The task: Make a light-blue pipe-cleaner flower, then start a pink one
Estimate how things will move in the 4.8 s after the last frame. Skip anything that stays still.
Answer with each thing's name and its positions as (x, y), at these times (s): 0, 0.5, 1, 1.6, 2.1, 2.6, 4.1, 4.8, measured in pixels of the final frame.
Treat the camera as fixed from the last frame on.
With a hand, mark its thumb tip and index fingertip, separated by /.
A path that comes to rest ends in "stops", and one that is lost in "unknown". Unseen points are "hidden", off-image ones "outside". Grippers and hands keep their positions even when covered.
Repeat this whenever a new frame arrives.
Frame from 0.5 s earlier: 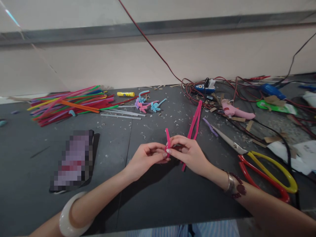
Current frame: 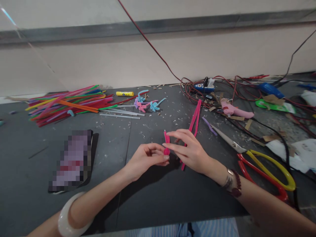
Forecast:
left hand: (169, 158)/(167, 154) (168, 158)/(167, 153) (165, 153)/(164, 150) (164, 150)/(162, 148) (162, 149)/(163, 144) (161, 149)/(163, 151) (162, 147)/(163, 149) (157, 143)/(162, 143)
right hand: (175, 147)/(165, 145) (172, 151)/(165, 151) (168, 151)/(163, 150) (166, 154)/(165, 153) (166, 153)/(166, 155) (167, 154)/(166, 158) (166, 155)/(165, 155) (168, 155)/(170, 157)

